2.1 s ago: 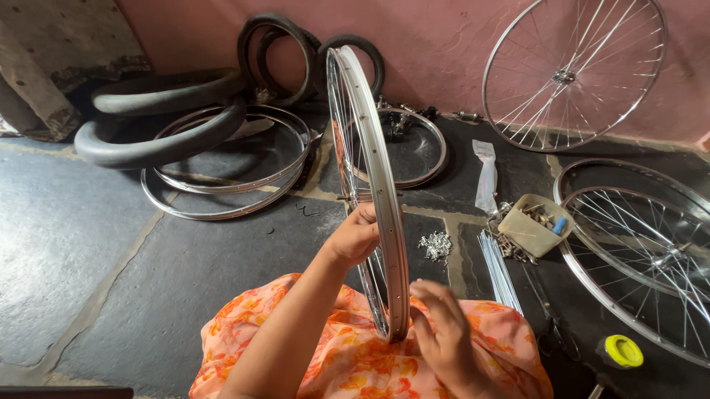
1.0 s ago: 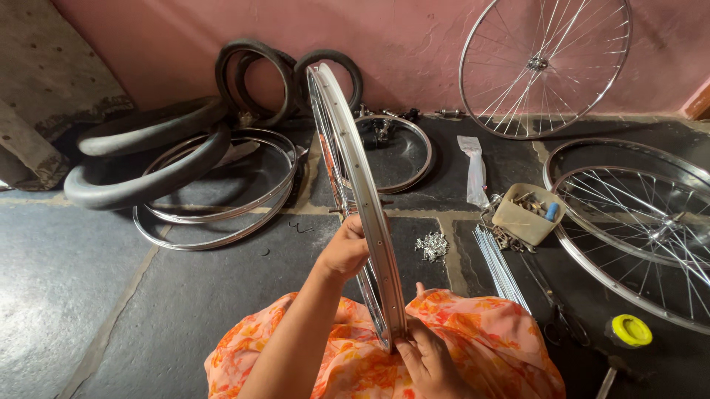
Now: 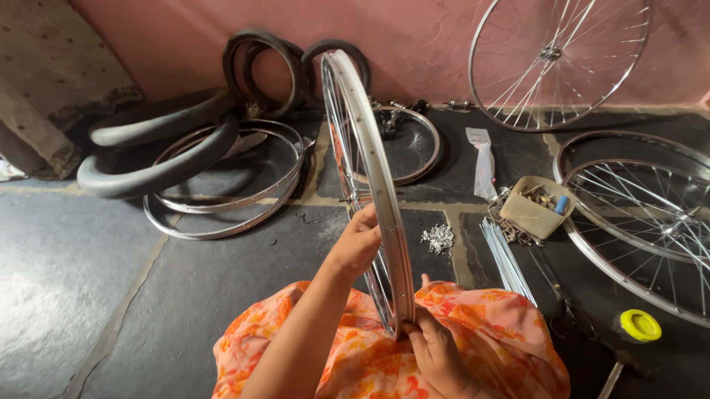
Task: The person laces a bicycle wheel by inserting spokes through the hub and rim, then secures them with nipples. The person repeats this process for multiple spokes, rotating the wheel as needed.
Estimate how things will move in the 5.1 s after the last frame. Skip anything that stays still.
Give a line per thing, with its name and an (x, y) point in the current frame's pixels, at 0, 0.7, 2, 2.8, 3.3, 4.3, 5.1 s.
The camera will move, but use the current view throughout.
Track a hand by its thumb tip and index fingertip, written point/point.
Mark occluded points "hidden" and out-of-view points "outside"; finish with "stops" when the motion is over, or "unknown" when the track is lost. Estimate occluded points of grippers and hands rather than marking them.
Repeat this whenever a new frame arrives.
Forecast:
partly laced silver bicycle wheel: (366, 196) (365, 195) (363, 192) (355, 188) (361, 186) (341, 175) (336, 174)
thin steel spoke: hidden hidden hidden hidden hidden (517, 195) (423, 203)
left hand: (389, 225)/(395, 221) (389, 222)/(395, 225) (383, 219)/(394, 217) (358, 237)/(325, 180) (320, 276)/(313, 219) (266, 225)/(263, 160) (257, 220)/(245, 158)
right hand: (408, 324)/(400, 310) (408, 326)/(401, 315) (405, 325)/(398, 312) (346, 340)/(328, 338) (488, 271)/(491, 261) (529, 241)/(524, 233) (476, 213)/(467, 209)

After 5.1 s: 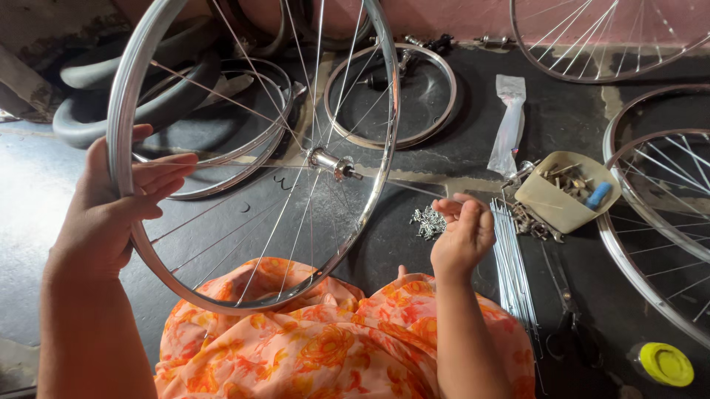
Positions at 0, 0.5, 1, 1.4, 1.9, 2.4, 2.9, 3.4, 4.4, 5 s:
partly laced silver bicycle wheel: (277, 150) (276, 151) (287, 155) (303, 154) (306, 161) (292, 172) (295, 172) (290, 172) (282, 163) (295, 147)
thin steel spoke: (404, 185) (402, 182) (381, 177) (342, 163) (360, 175) (278, 155) (275, 136) (277, 113) hidden hidden
left hand: (155, 214)/(142, 129) (158, 220)/(142, 136) (178, 234)/(164, 144) (195, 202)/(207, 153) (310, 153)/(319, 155) (231, 126)/(230, 125) (243, 94)/(242, 107) (260, 80)/(263, 71) (210, 239)/(222, 185) (218, 234)/(251, 175)
right hand: (470, 204)/(460, 197) (456, 198)/(445, 193) (435, 192)/(424, 189) (376, 180)/(376, 163) (376, 194)/(377, 170) (371, 197)/(370, 174) (370, 198)/(368, 176) (366, 198)/(364, 177) (401, 207)/(404, 184) (431, 233)/(427, 224)

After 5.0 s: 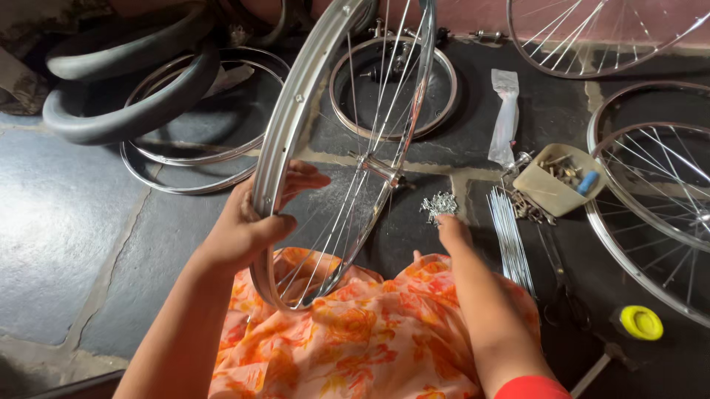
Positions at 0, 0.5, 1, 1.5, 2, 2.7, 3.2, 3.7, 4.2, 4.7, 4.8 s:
partly laced silver bicycle wheel: (353, 150) (352, 128) (349, 144) (383, 165) (393, 164) (388, 163) (379, 164) (381, 163) (380, 164) (388, 163) (393, 163)
small silver spoke nipple: hidden hidden hidden hidden hidden (461, 229) (402, 190) (405, 189) (406, 191) hidden hidden
left hand: (286, 230)/(312, 175) (272, 213)/(303, 150) (323, 194)/(339, 140) (390, 205)/(410, 168) (428, 177)/(435, 181) (413, 190)/(422, 186) (411, 187)/(424, 182) (414, 185)/(426, 179) (417, 191)/(430, 176) (421, 191)/(436, 180) (424, 181)/(444, 178)
right hand: (436, 220)/(431, 212) (423, 213)/(420, 213) (418, 214)/(415, 213) (391, 307)/(390, 305) (408, 312)/(402, 306) (474, 252)/(472, 238) (411, 199)/(406, 194) (414, 198)/(409, 190) (417, 209)/(405, 190) (420, 300)/(440, 276) (419, 303)/(443, 276)

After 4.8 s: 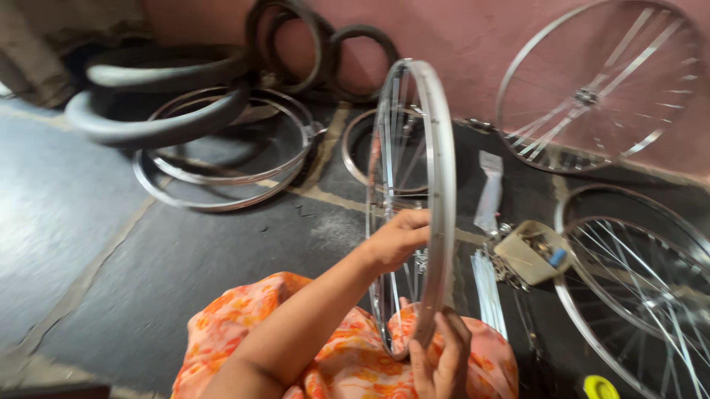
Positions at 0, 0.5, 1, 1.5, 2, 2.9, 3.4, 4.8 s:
partly laced silver bicycle wheel: (409, 211) (413, 204) (411, 205) (410, 207) (407, 207) (379, 193) (366, 183) (353, 169)
left hand: (436, 230)/(451, 231) (447, 231)/(458, 234) (442, 231)/(454, 234) (441, 232)/(452, 235) (427, 218)/(444, 217) (325, 293)/(335, 250) (314, 243)/(296, 189) (257, 194)/(265, 129)
right hand: (416, 342)/(442, 317) (424, 335)/(448, 312) (420, 336)/(444, 314) (418, 337)/(439, 315) (402, 335)/(420, 307) (481, 325)/(499, 320) (490, 318)/(495, 320) (471, 265)/(460, 256)

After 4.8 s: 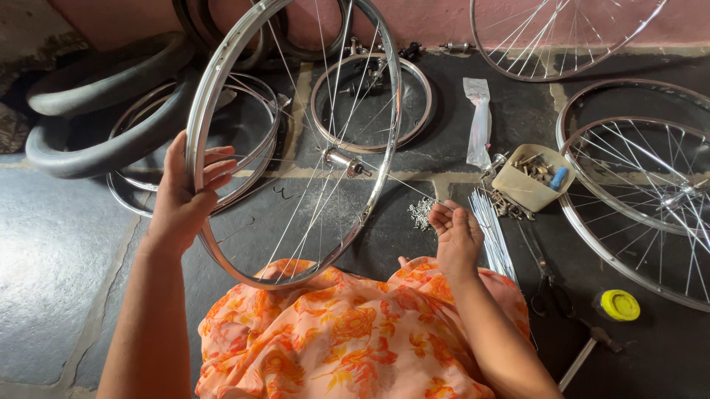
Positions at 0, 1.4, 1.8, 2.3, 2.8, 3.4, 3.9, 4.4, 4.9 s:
partly laced silver bicycle wheel: (305, 144) (334, 168) (331, 170) (316, 170) (319, 171) (324, 169) (316, 174) (318, 174) (320, 166)
thin steel spoke: (402, 182) hidden (318, 171) (290, 148) (298, 161) (309, 150) (302, 155) (304, 166) hidden
left hand: (210, 197)/(192, 127) (305, 181)/(311, 175) (274, 157)/(282, 154) (254, 125)/(251, 124) (251, 144)/(251, 143) (298, 108)/(290, 114) (281, 131)/(292, 126) (275, 131)/(290, 121) (283, 199)/(296, 198)
right hand: (461, 210)/(449, 204) (375, 171)/(381, 157) (374, 172)/(384, 158) (362, 176)/(367, 164) (365, 181)/(371, 169) (365, 182)/(370, 171) (360, 184)/(364, 171) (360, 184)/(363, 172) (367, 184)/(366, 178)

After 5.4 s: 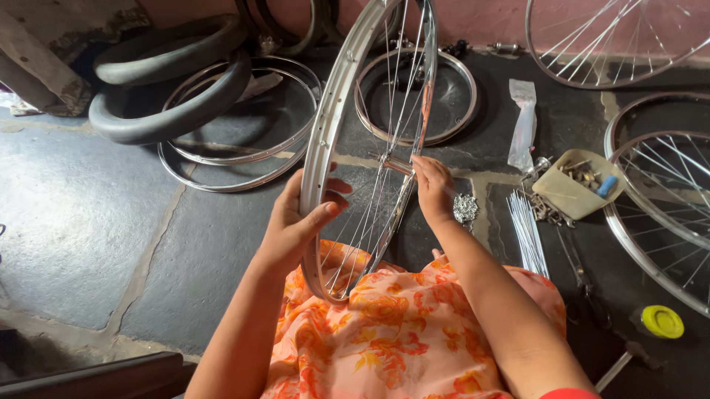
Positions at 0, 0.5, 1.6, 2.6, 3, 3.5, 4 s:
partly laced silver bicycle wheel: (372, 150) (380, 154) (352, 142) (348, 130) (356, 130) (370, 133) (416, 138)
left hand: (334, 207)/(332, 169) (344, 226)/(356, 178) (316, 180)/(302, 149) (311, 219)/(323, 168) (324, 223)/(339, 173) (342, 223)/(359, 179) (462, 205)/(457, 188)
right hand: (414, 166)/(414, 158) (417, 170)/(413, 161) (396, 147)/(391, 141) (465, 231)/(462, 228) (465, 236)/(471, 233) (459, 225)/(464, 221) (423, 286)/(426, 282)

